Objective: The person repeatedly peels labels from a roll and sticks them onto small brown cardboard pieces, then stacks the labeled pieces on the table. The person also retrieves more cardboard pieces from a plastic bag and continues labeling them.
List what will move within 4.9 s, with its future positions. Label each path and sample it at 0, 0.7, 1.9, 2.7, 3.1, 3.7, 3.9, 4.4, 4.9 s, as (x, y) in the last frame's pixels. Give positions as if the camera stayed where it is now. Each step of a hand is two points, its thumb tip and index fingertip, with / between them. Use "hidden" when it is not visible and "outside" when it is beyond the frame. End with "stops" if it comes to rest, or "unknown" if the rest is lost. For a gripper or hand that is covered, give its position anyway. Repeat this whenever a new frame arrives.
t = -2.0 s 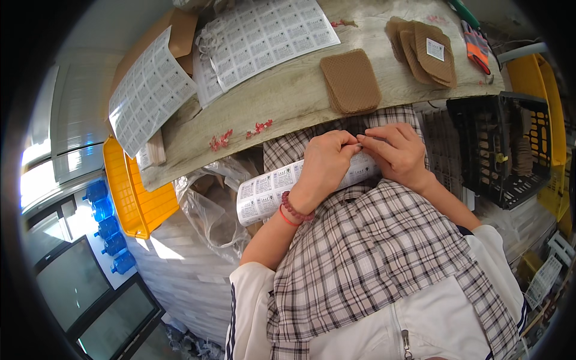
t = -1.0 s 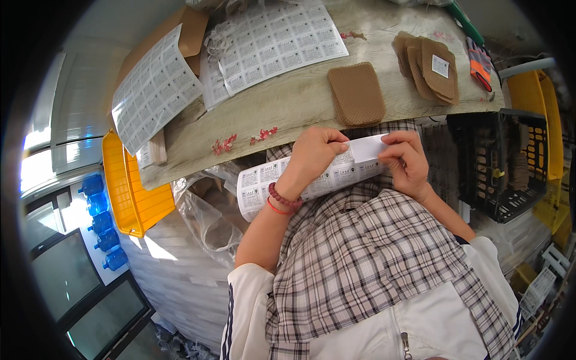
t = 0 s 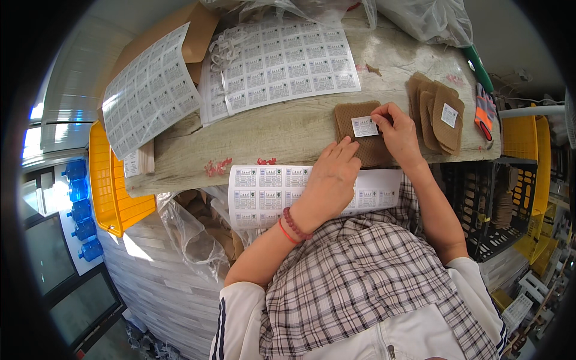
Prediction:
curled white label sheet: (308, 192) (308, 195) (315, 205) (322, 220) (317, 213) (324, 186) stops
small white label: (364, 126) (359, 127) (450, 114) stops
small white label: hidden hidden hidden hidden (353, 195) (364, 125) stops
left hand: (347, 172)/(352, 169) (346, 175)/(348, 172) (370, 169)/(370, 158) (337, 196)/(334, 189) (335, 191)/(333, 186) (345, 167)/(350, 160) (343, 167)/(350, 160) (346, 166)/(346, 162) (346, 167)/(345, 163)
right hand: (374, 115)/(376, 115) (373, 118)/(375, 103) (386, 165)/(389, 148) (367, 193)/(366, 188) (367, 199)/(370, 196) (376, 119)/(376, 119) (375, 119)/(376, 119) (375, 120)/(377, 119) (380, 119)/(383, 106)

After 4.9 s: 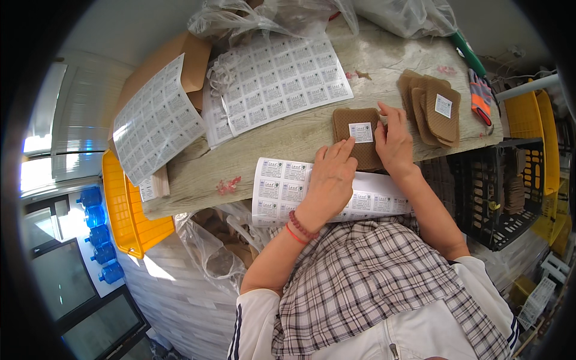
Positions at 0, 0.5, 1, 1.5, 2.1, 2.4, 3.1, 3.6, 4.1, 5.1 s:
curled white label sheet: (328, 193) (330, 193) (346, 192) (350, 212) (354, 211) (357, 200) (356, 196) (357, 196) (357, 197) (364, 191)
brown cardboard piece: (359, 139) (358, 139) (442, 107) (441, 108) (441, 108) (441, 108) (441, 108) (441, 108) (441, 108) hidden
brown cardboard piece: hidden hidden (353, 141) (353, 141) (353, 141) (353, 141) (353, 141) (353, 141) (353, 141) (437, 106)
small white label: (361, 132) (357, 132) (444, 102) (443, 105) (443, 105) (443, 105) (443, 105) (443, 105) (443, 105) hidden
small white label: hidden hidden hidden hidden (363, 191) (372, 144) (358, 134) (357, 133) (354, 132) (440, 98)
left hand: (349, 173)/(348, 169) (350, 171)/(348, 168) (352, 162)/(347, 157) (333, 199)/(330, 190) (336, 187)/(336, 183) (341, 178)/(340, 176) (346, 174)/(346, 170) (343, 175)/(346, 173) (342, 175)/(345, 172) (344, 169)/(341, 166)
right hand: (376, 122)/(378, 108) (379, 117)/(379, 110) (470, 88)/(477, 76) (374, 188)/(372, 183) (375, 198)/(378, 197) (384, 140)/(383, 142) (367, 124)/(369, 123) (366, 125)/(368, 124) (366, 126)/(367, 120) (455, 86)/(462, 76)

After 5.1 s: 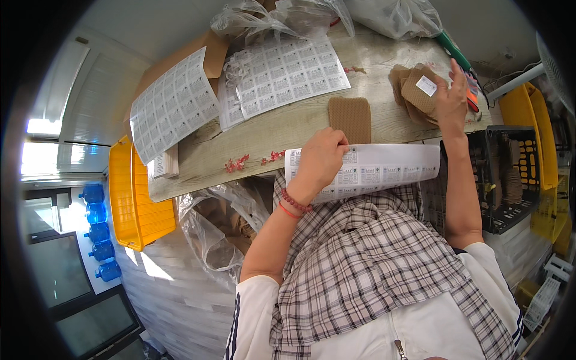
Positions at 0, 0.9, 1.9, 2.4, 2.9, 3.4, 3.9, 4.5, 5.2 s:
small white label: hidden hidden (360, 122) (356, 123) (355, 123) (352, 123) (350, 121) (349, 119) (360, 105)
right hand: (438, 73)/(443, 64) (359, 161)/(359, 156) (368, 112)/(368, 113) (364, 113)/(366, 113) (363, 114)/(366, 112) (359, 116)/(360, 99) (364, 104)/(364, 100) (357, 105)/(357, 104) (376, 88)/(377, 83)

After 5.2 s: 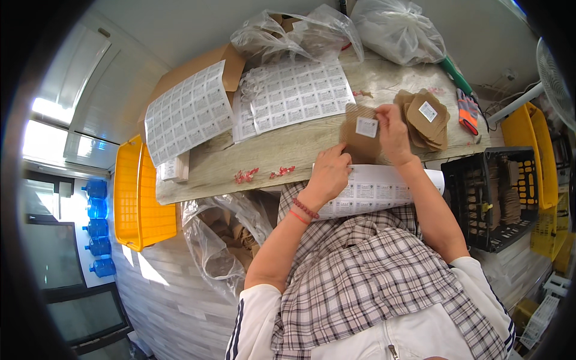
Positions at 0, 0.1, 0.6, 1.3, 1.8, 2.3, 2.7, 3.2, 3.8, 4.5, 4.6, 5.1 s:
curled white label sheet: (373, 189) (377, 188) (369, 194) (368, 200) (369, 200) (370, 200) (369, 199) (380, 194) stops
brown cardboard piece: (363, 133) (393, 111) (418, 103) stops
small white label: (366, 127) (395, 107) (421, 102) stops
small white label: hidden hidden hidden hidden hidden hidden (364, 178) (363, 149) (361, 149) (361, 148) (360, 148) (352, 144)
left hand: (348, 170)/(347, 165) (346, 170)/(346, 165) (348, 174)/(345, 170) (331, 183)/(332, 178) (332, 183)/(332, 178) (333, 182)/(333, 178) (336, 178)/(336, 174) (348, 174)/(349, 170) (346, 175)/(350, 170) (347, 174)/(349, 170) (347, 174)/(348, 170) (343, 174)/(344, 170)
right hand: (382, 112)/(383, 106) (412, 96)/(414, 91) (364, 171)/(362, 161) (358, 187)/(355, 180) (362, 189)/(356, 179) (358, 185)/(358, 180) (373, 170)/(374, 169) (374, 143)/(374, 142) (371, 142)/(373, 142) (372, 139)/(374, 126) (374, 137)/(376, 126) (371, 126)/(371, 127)

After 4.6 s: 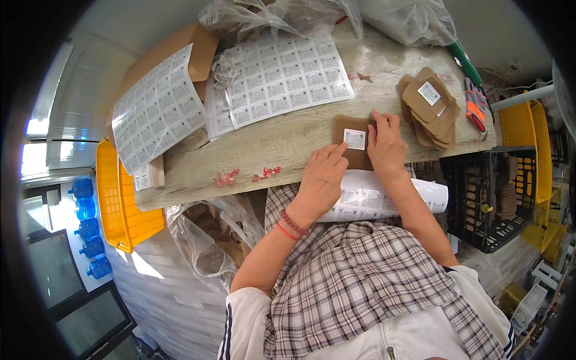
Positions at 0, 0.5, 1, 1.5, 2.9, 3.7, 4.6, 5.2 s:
brown cardboard piece: (354, 142) (347, 141) (387, 111) (428, 89) stops
small white label: (355, 139) (345, 137) (391, 106) (429, 86) stops
small white label: hidden hidden hidden hidden (325, 203) (335, 143) stops
left hand: (340, 172)/(341, 167) (335, 172)/(337, 168) (329, 175)/(329, 169) (313, 179)/(315, 156) (327, 186)/(327, 185) (329, 182)/(333, 175) stops
right hand: (371, 128)/(373, 116) (369, 117)/(369, 118) (421, 92)/(423, 90) (342, 174)/(337, 164) (339, 205)/(341, 203) (347, 134)/(348, 133) stops

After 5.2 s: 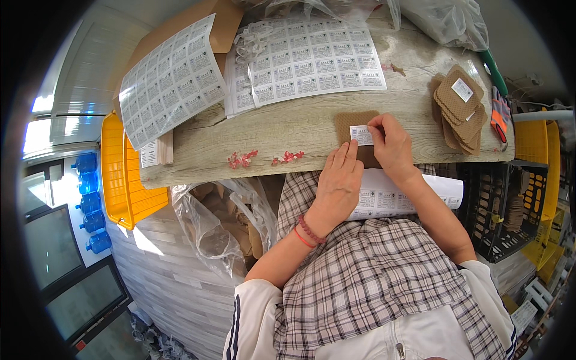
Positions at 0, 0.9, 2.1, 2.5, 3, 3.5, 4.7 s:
curled white label sheet: (396, 195) (403, 198) (365, 177) (376, 171) (383, 172) (384, 175) (360, 186)
brown cardboard piece: (359, 139) (418, 105) (465, 103) stops
small white label: (362, 135) (421, 99) (469, 99) stops
thick stack of brown cardboard pieces: hidden hidden hidden hidden hidden (242, 201) (230, 205)
left hand: (353, 175)/(355, 169) (343, 176)/(344, 172) (242, 227)/(241, 222) (261, 214)/(238, 206) (267, 213)/(239, 194) (258, 208)/(238, 190) (236, 216)/(219, 203)
right hand: (372, 128)/(374, 126) (444, 96)/(445, 92) (406, 189)/(411, 157) (410, 184)/(416, 153) (412, 187)/(422, 157) (412, 189)/(423, 160) (404, 222)/(412, 174)

